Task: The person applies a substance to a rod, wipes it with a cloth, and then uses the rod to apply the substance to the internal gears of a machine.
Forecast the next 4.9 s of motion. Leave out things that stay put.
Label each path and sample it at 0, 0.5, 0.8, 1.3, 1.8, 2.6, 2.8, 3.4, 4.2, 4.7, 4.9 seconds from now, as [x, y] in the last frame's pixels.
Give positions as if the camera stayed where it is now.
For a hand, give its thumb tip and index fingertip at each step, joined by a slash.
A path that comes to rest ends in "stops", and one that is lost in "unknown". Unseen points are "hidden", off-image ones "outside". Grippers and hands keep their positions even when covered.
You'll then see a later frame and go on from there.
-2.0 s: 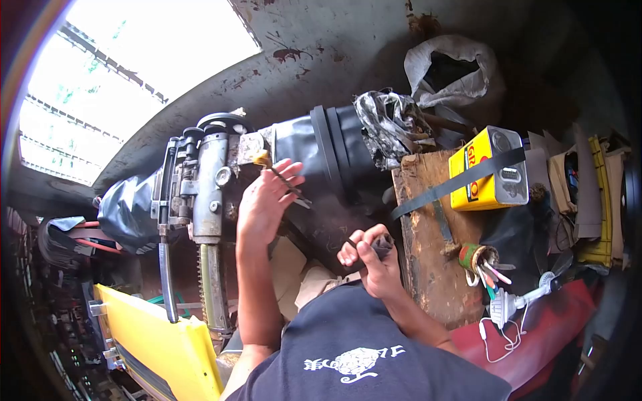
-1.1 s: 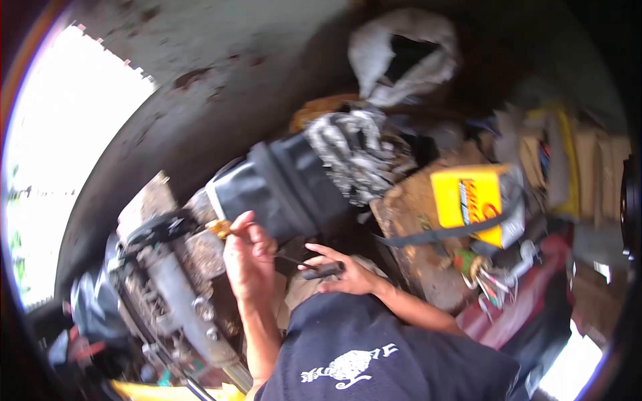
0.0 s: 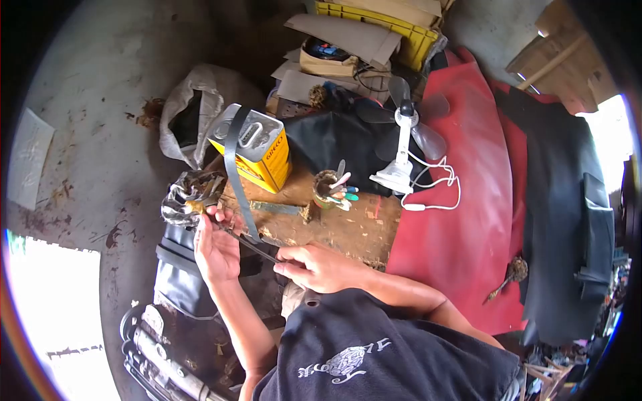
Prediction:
thin metal rod with T-handle: [256, 250] [248, 247] [235, 243] [234, 223] [226, 226] [200, 234] [159, 250] [189, 281] [233, 277] [252, 271] [249, 263]
small yellow sticky wad: [195, 207] [193, 211] [186, 213] [181, 192] [171, 189] [138, 203] [91, 236] [138, 269] [181, 248] [202, 240] [204, 239]
large lumpy brown ball: [318, 96] [318, 96] [318, 96] [318, 96] [318, 96] [318, 96] [316, 97] [312, 99] [274, 227] [278, 218] [278, 218]
left hand: [200, 218]/[212, 212] [195, 216]/[203, 209] [186, 214]/[193, 209] [170, 204]/[189, 178] [182, 197]/[198, 184] [139, 207]/[148, 199] [94, 245]/[99, 233] [143, 275]/[148, 262] [186, 252]/[193, 244] [207, 244]/[216, 239] [205, 239]/[214, 237]
right hand: [280, 268]/[291, 274] [273, 268]/[280, 273] [265, 267]/[274, 264] [264, 244]/[278, 244] [252, 248]/[261, 245] [230, 259]/[235, 247] [241, 117]/[242, 108] [306, 97]/[304, 87] [271, 232]/[279, 212] [259, 264]/[266, 259] [257, 272]/[259, 267]

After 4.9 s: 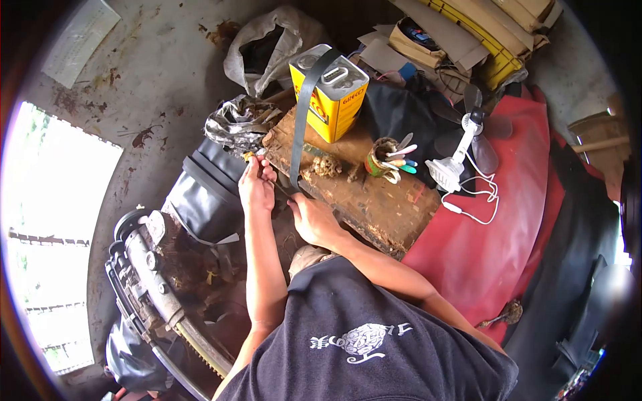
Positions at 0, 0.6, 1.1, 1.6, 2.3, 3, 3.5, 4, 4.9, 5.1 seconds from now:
thin metal rod with T-handle: [287, 195] [282, 205] [287, 208] [296, 208] [287, 209] [275, 218] [279, 223] [293, 221] [374, 201] [374, 200]
small yellow sticky wad: [249, 156] [241, 175] [245, 172] [262, 178] [246, 174] [243, 198] [247, 203] [254, 194] [314, 165] [316, 170]
left hand: [251, 157]/[261, 158] [244, 172]/[253, 174] [243, 171]/[252, 172] [243, 181]/[273, 175] [253, 180]/[264, 177] [243, 197]/[250, 196] [246, 199]/[251, 200] [252, 189]/[257, 191] [325, 163]/[313, 166] [328, 162]/[315, 167]
right hand: [293, 206]/[296, 203] [294, 213]/[295, 211] [296, 215]/[294, 220] [301, 213]/[297, 222] [287, 212]/[284, 220] [279, 225]/[282, 226] [287, 232]/[290, 230] [305, 232]/[306, 230] [384, 223]/[381, 217] [385, 223]/[381, 218]

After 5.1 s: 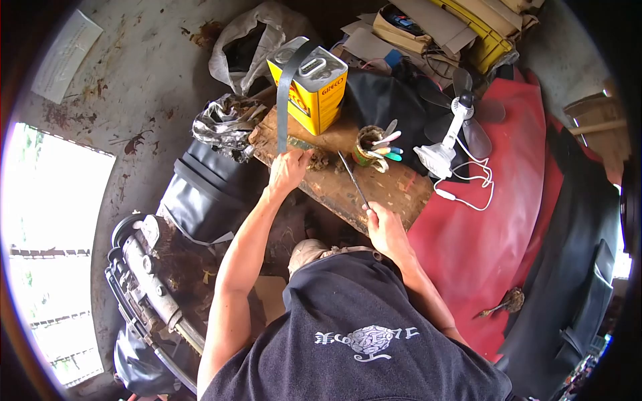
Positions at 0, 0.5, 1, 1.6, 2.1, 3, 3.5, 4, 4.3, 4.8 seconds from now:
thin metal rod with T-handle: [359, 190] [332, 160] [308, 153] [307, 145] [304, 144] [316, 140] [337, 175] [373, 197] stops
small yellow sticky wad: [300, 164] [306, 177] hidden hidden hidden hidden hidden hidden hidden hidden
pinkish-white toothbrush: [386, 138] [386, 138] [386, 138] [386, 138] [386, 138] [386, 138] [386, 138] [386, 138] [383, 138] [403, 130]
left hand: [312, 154]/[300, 161] [311, 186]/[308, 176] [303, 186]/[299, 177] [304, 171]/[302, 164] [304, 169]/[302, 162] [305, 181]/[301, 170] [307, 171]/[298, 167] [285, 173]/[293, 170] [313, 168]/[322, 165] [331, 133]/[347, 136]
right hand: [372, 214]/[368, 208] [331, 184]/[336, 175] [308, 173]/[311, 148] [310, 157]/[312, 152] [300, 159]/[305, 143] [305, 161]/[317, 147] [339, 185]/[341, 179] [380, 189]/[386, 191] [386, 132]/[390, 132] [427, 128]/[427, 128]

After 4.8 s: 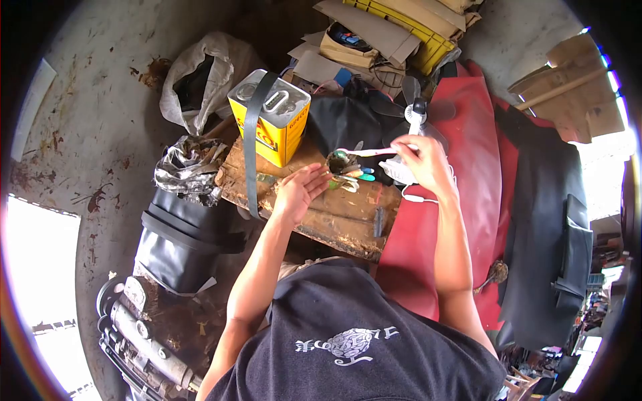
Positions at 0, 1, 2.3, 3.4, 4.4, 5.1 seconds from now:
pinkish-white toothbrush: [373, 151] [373, 163] [348, 173] stops
left hand: [304, 166]/[318, 165] [335, 171]/[336, 169] [256, 214]/[246, 233] [148, 260]/[152, 235] [137, 196]/[145, 191] [168, 163]/[173, 168]
right hand: [398, 148]/[398, 147] [396, 163]/[397, 162] [270, 205]/[262, 204] [169, 262]/[154, 239] [148, 213]/[142, 198] [156, 165]/[160, 154]

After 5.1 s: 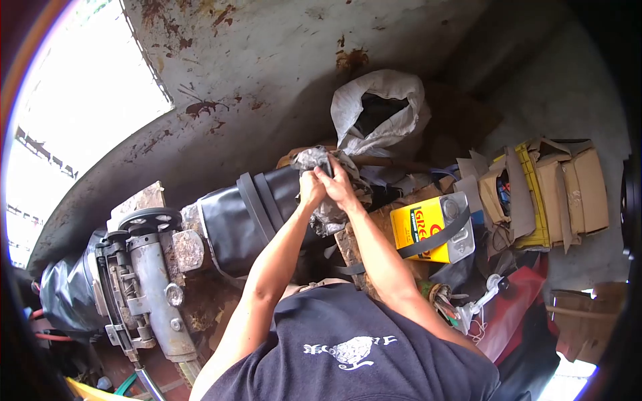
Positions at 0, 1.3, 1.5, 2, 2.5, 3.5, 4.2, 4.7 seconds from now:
thin metal rod with T-handle: [415, 341] [415, 341] [415, 341] [415, 341] [415, 341] [415, 341] outside outside
crumpled grey-white rag: [329, 187] [322, 192] [326, 187] [338, 182] [329, 187] [318, 197] stops
left hand: [324, 172]/[322, 178] [327, 204]/[331, 184] [330, 214]/[337, 191] [312, 164]/[333, 164] [319, 196]/[317, 201] [306, 304]/[309, 307] [281, 366]/[283, 364] [268, 398]/[270, 395]
right hand: [316, 167]/[323, 156] [319, 170]/[320, 163] [334, 160]/[340, 167] [328, 183]/[321, 178] [346, 156]/[337, 164] [392, 327]/[394, 321] [307, 385]/[305, 381] outside

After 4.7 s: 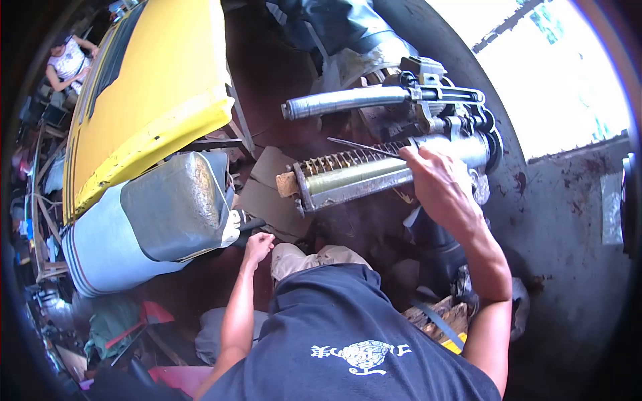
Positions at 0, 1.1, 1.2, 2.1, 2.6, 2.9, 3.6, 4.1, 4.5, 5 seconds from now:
thin metal rod with T-handle: [386, 153] [358, 146] [356, 146] [370, 165] [349, 172] [349, 180] [343, 190] [346, 182] [339, 182] [348, 169]
left hand: [272, 236]/[273, 238] [250, 223]/[252, 225] [251, 221]/[253, 223] [253, 217]/[255, 219] stops
right hand: [422, 170]/[407, 155] [404, 163]/[396, 158] [402, 162]/[397, 157] [397, 177]/[401, 175] [377, 193]/[383, 191] [376, 200]/[378, 203] [363, 204]/[362, 215] [368, 194]/[372, 205] [366, 196]/[364, 212] [369, 193]/[375, 198]

